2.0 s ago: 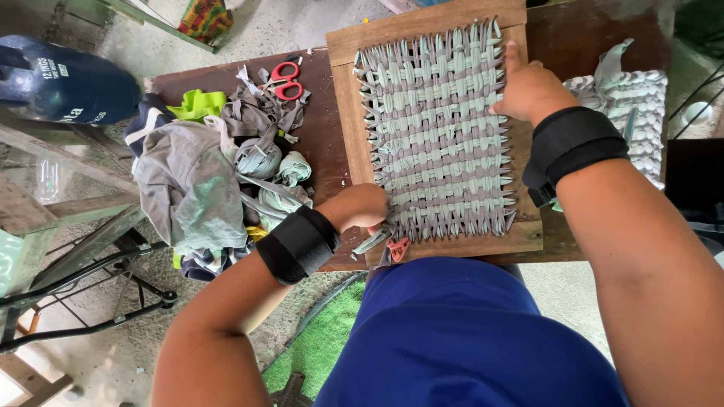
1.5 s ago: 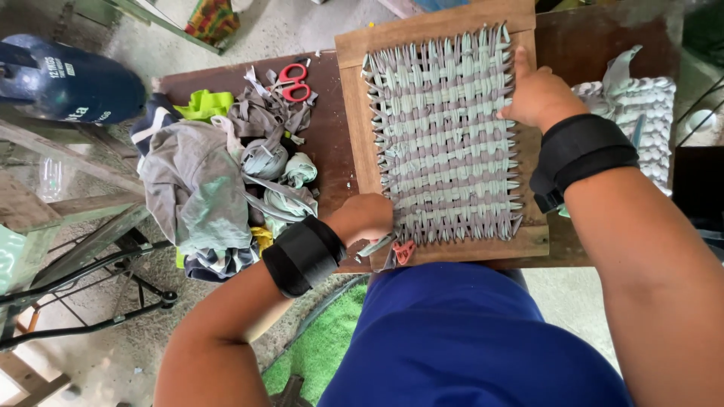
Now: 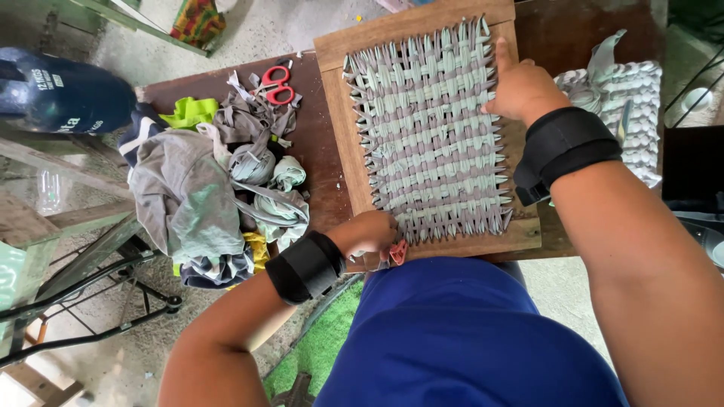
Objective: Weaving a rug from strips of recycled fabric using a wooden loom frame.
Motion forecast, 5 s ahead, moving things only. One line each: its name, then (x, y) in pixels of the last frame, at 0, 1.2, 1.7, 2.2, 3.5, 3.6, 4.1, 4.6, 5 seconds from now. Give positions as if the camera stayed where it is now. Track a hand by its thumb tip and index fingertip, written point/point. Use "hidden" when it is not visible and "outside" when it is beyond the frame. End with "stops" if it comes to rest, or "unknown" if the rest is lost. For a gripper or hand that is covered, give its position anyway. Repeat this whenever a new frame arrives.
left hand: (386, 252)/(387, 245) (380, 179)/(375, 160) (377, 163)/(377, 150) (380, 160)/(383, 140) (349, 97)/(357, 74) (356, 99)/(366, 75) (345, 86)/(359, 64) (343, 81)/(356, 67) (353, 93)/(361, 91)

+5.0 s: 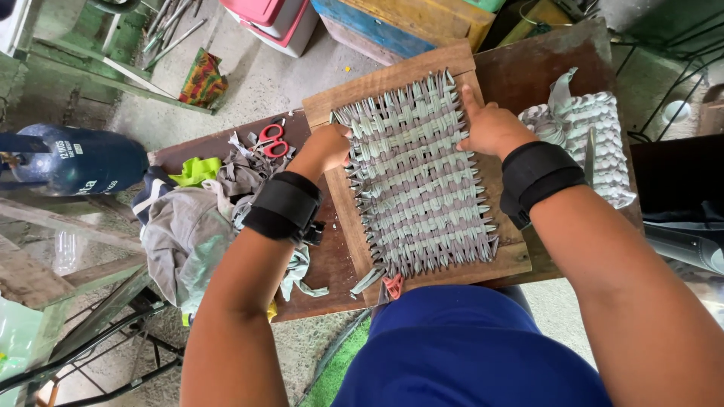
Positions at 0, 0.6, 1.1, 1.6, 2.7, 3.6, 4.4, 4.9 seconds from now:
left hand: (343, 145)/(351, 142) (342, 194)/(343, 189) (349, 215)/(351, 211) (380, 191)/(387, 172) (420, 118)/(436, 110) (428, 99)/(436, 92) (437, 116)/(447, 118) (440, 135)/(459, 133)
right hand: (460, 149)/(469, 84) (462, 147)/(470, 86) (460, 147)/(469, 84) (459, 147)/(467, 83) (472, 147)/(471, 91) (474, 141)/(469, 92) (463, 138)/(467, 96) (457, 141)/(468, 90)

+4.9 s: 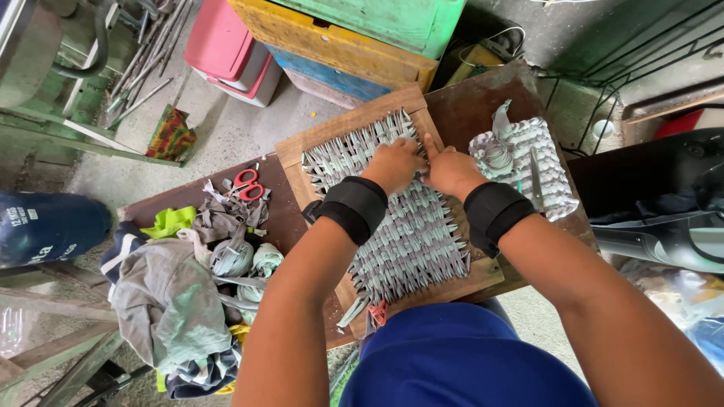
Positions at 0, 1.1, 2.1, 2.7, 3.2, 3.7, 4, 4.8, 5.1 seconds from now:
left hand: (407, 175)/(424, 171) (397, 192)/(409, 197) (383, 170)/(393, 171) (366, 163)/(385, 161) (359, 144)/(365, 140) (347, 153)/(356, 149) (335, 156)/(339, 154) (316, 165)/(318, 163) (317, 166)/(319, 163)
right hand: (423, 179)/(429, 133) (438, 199)/(432, 134) (437, 201)/(431, 137) (438, 203)/(434, 141) (440, 204)/(435, 138) (439, 204)/(435, 142) (440, 203)/(435, 140) stops

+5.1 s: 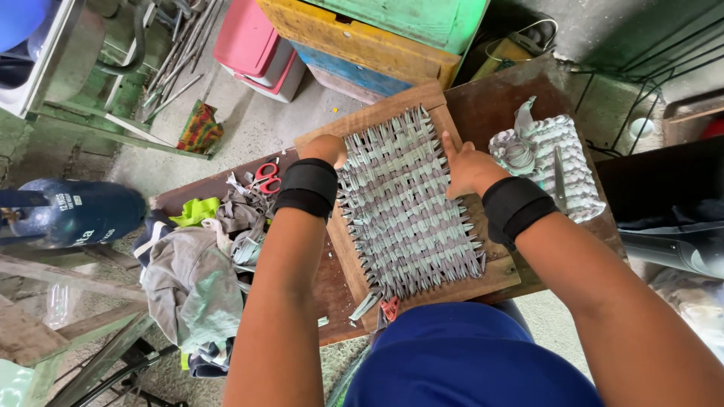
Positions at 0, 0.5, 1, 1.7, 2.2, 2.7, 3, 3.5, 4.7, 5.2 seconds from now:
wooden loom frame with woven fabric rug: (405, 205) (406, 207) (404, 207) (401, 208) (395, 200) (385, 214) (384, 215) (389, 212) (395, 212) (395, 213)
left hand: (330, 161)/(332, 158) (339, 160)/(343, 157) (364, 157)/(368, 150) (390, 140)/(389, 139) (410, 125)/(410, 125) (357, 284)/(369, 273) (372, 289)/(373, 270) (408, 274)/(405, 264) (398, 281)/(398, 266) (393, 283)/(396, 271)
right hand: (454, 195)/(449, 133) (452, 197)/(448, 136) (451, 198)/(446, 134) (449, 198)/(444, 139) (445, 192)/(445, 126) (460, 283)/(440, 254) (448, 279)/(434, 256) (428, 282)/(421, 267) (412, 293)/(424, 274) (433, 271)/(435, 259)

